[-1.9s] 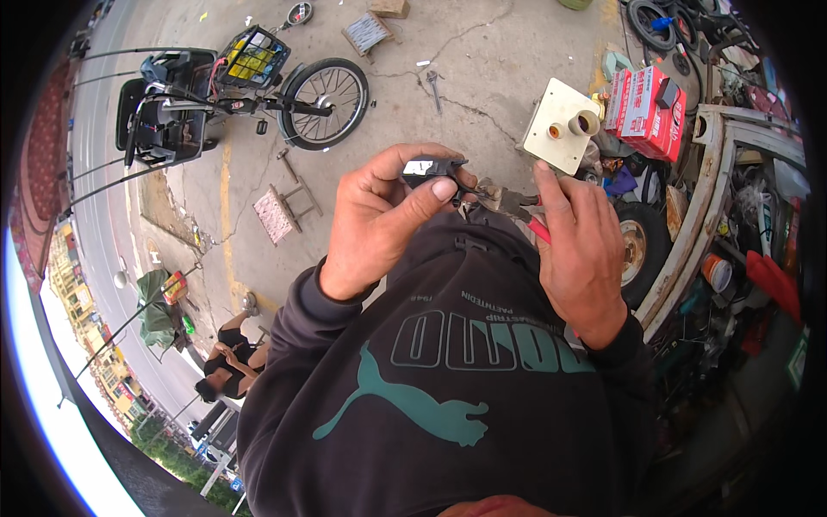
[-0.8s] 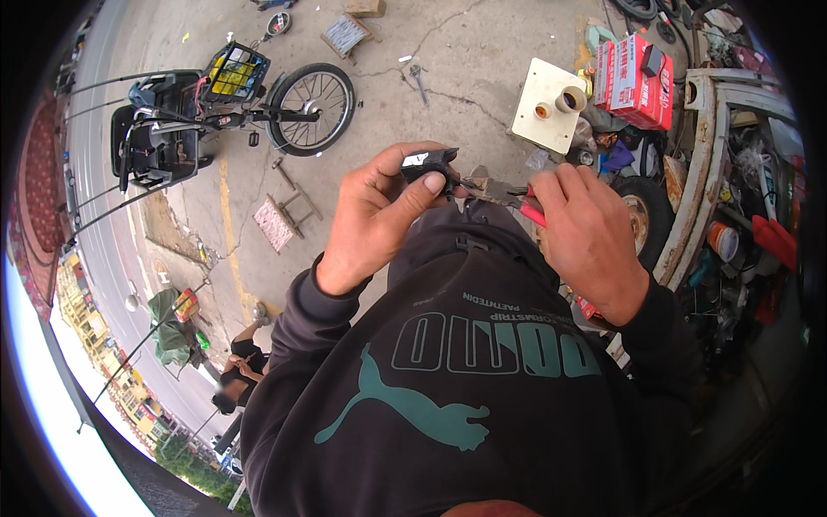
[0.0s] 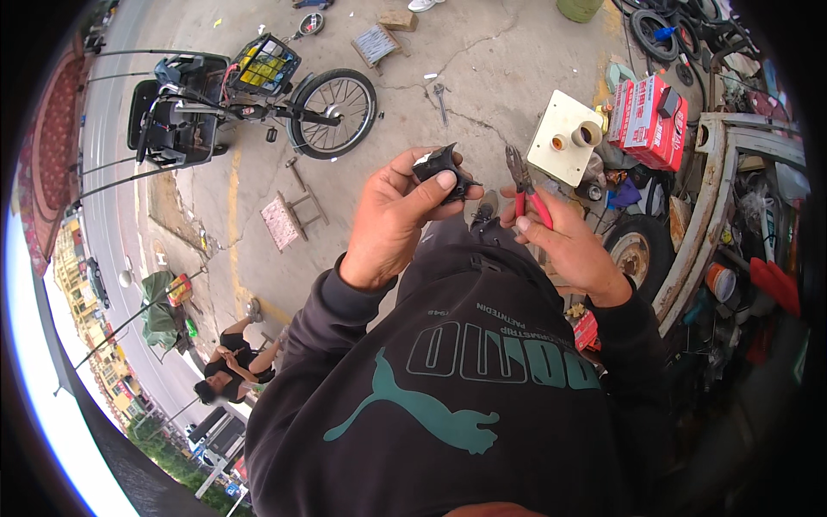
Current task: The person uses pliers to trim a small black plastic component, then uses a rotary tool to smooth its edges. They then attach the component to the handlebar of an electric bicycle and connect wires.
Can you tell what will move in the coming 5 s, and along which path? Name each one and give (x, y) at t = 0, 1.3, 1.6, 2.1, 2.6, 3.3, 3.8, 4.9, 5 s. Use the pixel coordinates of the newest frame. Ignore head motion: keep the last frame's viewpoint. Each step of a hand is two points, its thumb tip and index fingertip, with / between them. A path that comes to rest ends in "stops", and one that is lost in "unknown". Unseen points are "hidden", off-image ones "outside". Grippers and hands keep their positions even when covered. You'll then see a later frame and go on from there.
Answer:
small black plastic component: (443, 172) (461, 144) (463, 144) (468, 156) (479, 165) (456, 158) (429, 155) (443, 164) (446, 165)
red-handled cutting pliers: (525, 189) (541, 204) (544, 199) (537, 204) (541, 210) (526, 200) (498, 183) (512, 188) (514, 188)
left hand: (448, 175)/(454, 158) (447, 153)/(475, 143) (451, 155)/(476, 141) (456, 171)/(478, 151) (470, 181)/(488, 161) (448, 172)/(470, 155) (426, 171)/(437, 151) (441, 183)/(454, 156) (444, 180)/(458, 160)
right hand: (522, 210)/(507, 208) (558, 228)/(547, 182) (574, 228)/(558, 173) (581, 229)/(559, 176) (572, 238)/(568, 204) (541, 215)/(558, 204) (529, 196)/(537, 188) (548, 192)/(556, 188) (548, 192)/(559, 187)

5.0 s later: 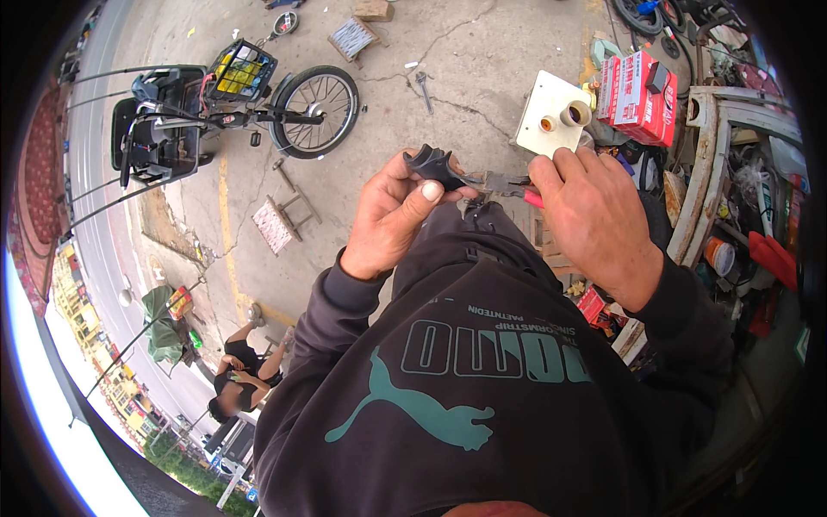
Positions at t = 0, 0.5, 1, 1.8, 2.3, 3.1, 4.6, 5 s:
small black plastic component: (434, 168) (444, 168) (445, 174) (452, 173) (461, 180) (480, 187) (444, 186) (458, 200)
red-handled cutting pliers: (507, 186) (512, 183) (517, 191) (517, 189) (526, 191) (556, 186) (550, 175) (539, 157)
left hand: (432, 185)/(446, 160) (441, 185)/(456, 160) (445, 196)/(456, 167) (450, 190)/(464, 165) (451, 190)/(470, 179) (473, 193)/(493, 186) (452, 199)/(442, 180) (451, 210)/(458, 201)
right hand: (543, 188)/(554, 182) (549, 184)/(554, 173) (553, 192)/(562, 188) (554, 196)/(559, 185) (559, 181)/(565, 177) (506, 214)/(505, 202) (537, 224)/(524, 210) (488, 225)/(487, 198)

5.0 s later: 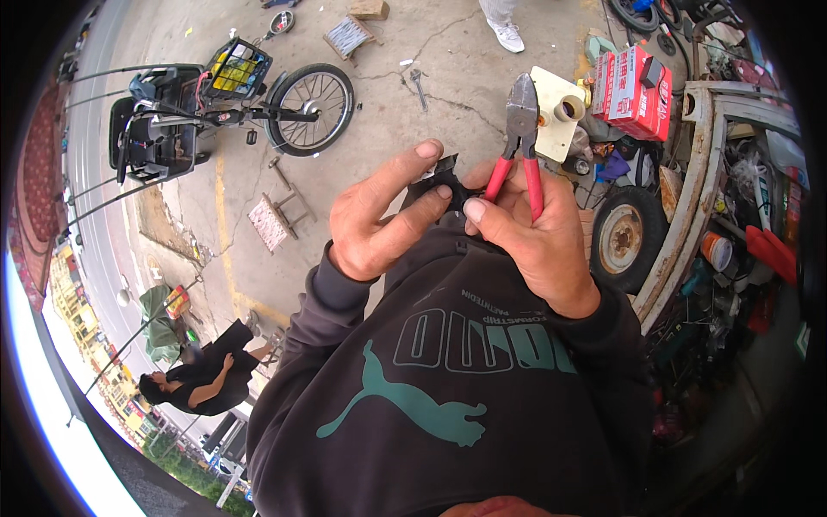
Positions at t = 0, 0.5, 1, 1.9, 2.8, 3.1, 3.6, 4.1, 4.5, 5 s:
small black plastic component: (439, 185) (436, 175) (387, 178) (387, 192) (398, 193) (401, 190) (403, 178) (408, 177) (410, 176) (417, 165)
red-handled cutting pliers: (521, 140) (511, 136) (502, 170) (485, 188) (495, 183) (499, 180) (504, 173) (506, 172) (504, 176) (500, 169)
left hand: (433, 196)/(438, 185) (437, 194)/(410, 143) (398, 181)/(382, 158) (402, 193)/(385, 171) (411, 193)/(392, 172) (415, 191)/(396, 170) (420, 180)/(401, 159) (423, 176)/(406, 155) (423, 175)/(408, 158) (424, 165)/(417, 141)
right hand: (468, 208)/(469, 182) (462, 199)/(465, 182) (539, 178)/(532, 124) (569, 162)/(536, 123) (577, 158)/(544, 111) (585, 159)/(551, 111) (576, 149)/(550, 103) (575, 153)/(548, 106) (565, 161)/(555, 131) (542, 161)/(558, 155)

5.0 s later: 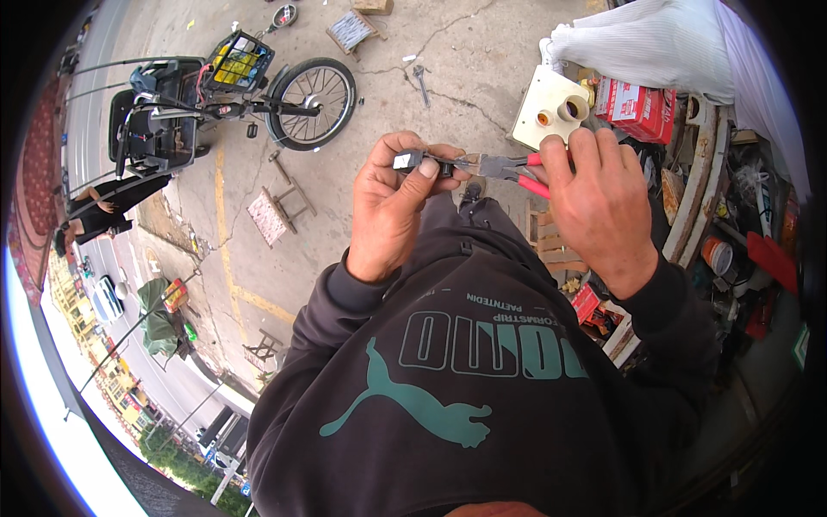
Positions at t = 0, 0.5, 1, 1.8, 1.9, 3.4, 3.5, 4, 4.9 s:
small black plastic component: (421, 162) (430, 157) (430, 158) (378, 173) (370, 173) (334, 178) (334, 179) (333, 183) (334, 188)
red-handled cutting pliers: (505, 168) (504, 164) (492, 166) (424, 190) (417, 189) (366, 195) (365, 196) (368, 203) (369, 201)
left hand: (428, 162)/(421, 138) (435, 157)/(432, 142) (435, 160)/(431, 147) (378, 175)/(381, 164) (370, 176)/(373, 165) (335, 183)/(341, 173) stops
right hand: (548, 160)/(564, 155) (537, 160)/(556, 162) (524, 165)/(534, 159) (439, 198)/(445, 188) (429, 195)/(437, 186) (390, 203)/(393, 196) (390, 204)/(393, 197) (391, 209)/(395, 201) (394, 209)/(399, 195)

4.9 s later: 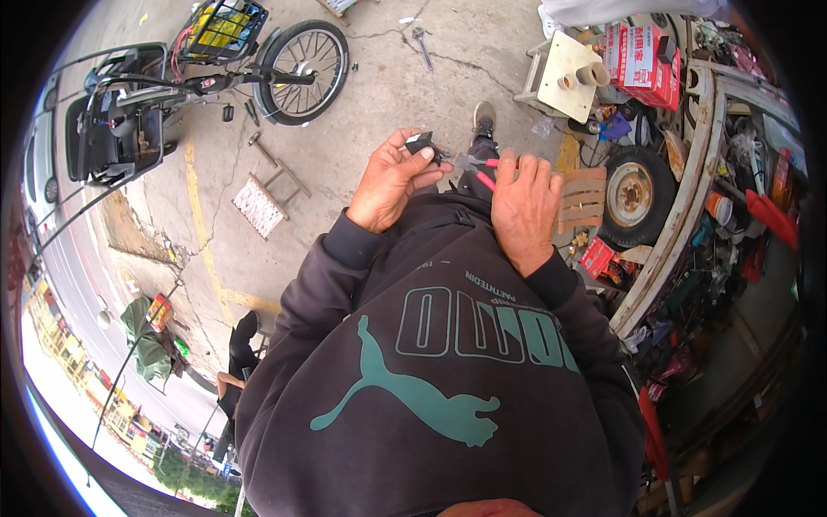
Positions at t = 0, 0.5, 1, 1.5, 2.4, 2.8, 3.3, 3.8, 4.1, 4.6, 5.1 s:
small black plastic component: (423, 149) (426, 152) (427, 156) (425, 156) (426, 157) (422, 159) (417, 156) (409, 153) (401, 163) (434, 174) (419, 153)
red-handled cutting pliers: (472, 165) (476, 173) (474, 177) (468, 179) (473, 178) (469, 179) (465, 177) (473, 162) (496, 156) (484, 130) (493, 154)
right hand: (505, 173)/(512, 158) (509, 182)/(515, 169) (503, 188)/(507, 184) (500, 188)/(503, 185) (502, 186)/(508, 183) (496, 185)/(501, 178) (483, 182)/(492, 181) (498, 179)/(502, 153) (487, 175)/(484, 163) (444, 189)/(451, 189) (492, 181)/(487, 157)

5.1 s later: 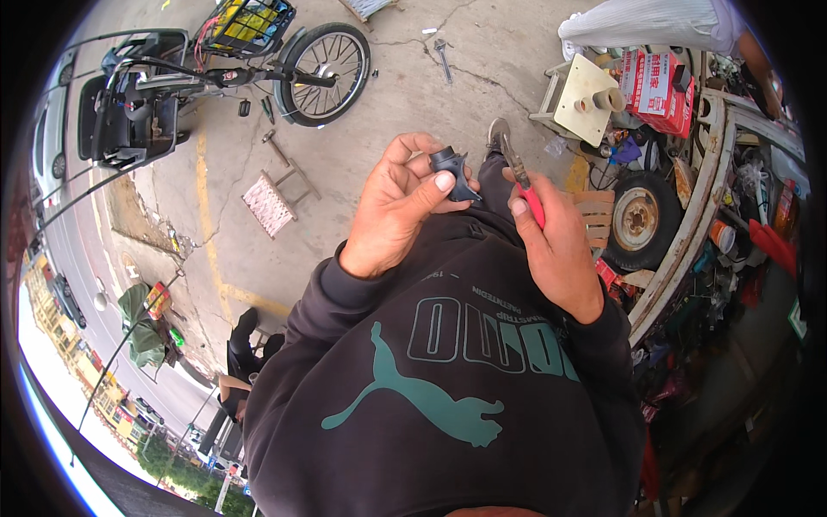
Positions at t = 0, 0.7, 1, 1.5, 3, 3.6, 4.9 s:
small black plastic component: (452, 172) (443, 168) (446, 169) (456, 174) (473, 196) (477, 208) (510, 196)
red-handled cutting pliers: (521, 178) (510, 188) (513, 187) (530, 180) (518, 213) (525, 212) (562, 197)
left hand: (447, 177)/(445, 143) (454, 181)/(444, 147) (457, 184)/(450, 150) (463, 188)/(459, 156) (477, 207)/(479, 180) (491, 224)/(489, 201) (532, 164)/(522, 189)
right hand: (519, 204)/(515, 180) (557, 203)/(551, 160) (563, 206)/(554, 161) (573, 205)/(559, 169) (536, 228)/(554, 218) (521, 228)/(526, 233) (538, 227)/(549, 211)

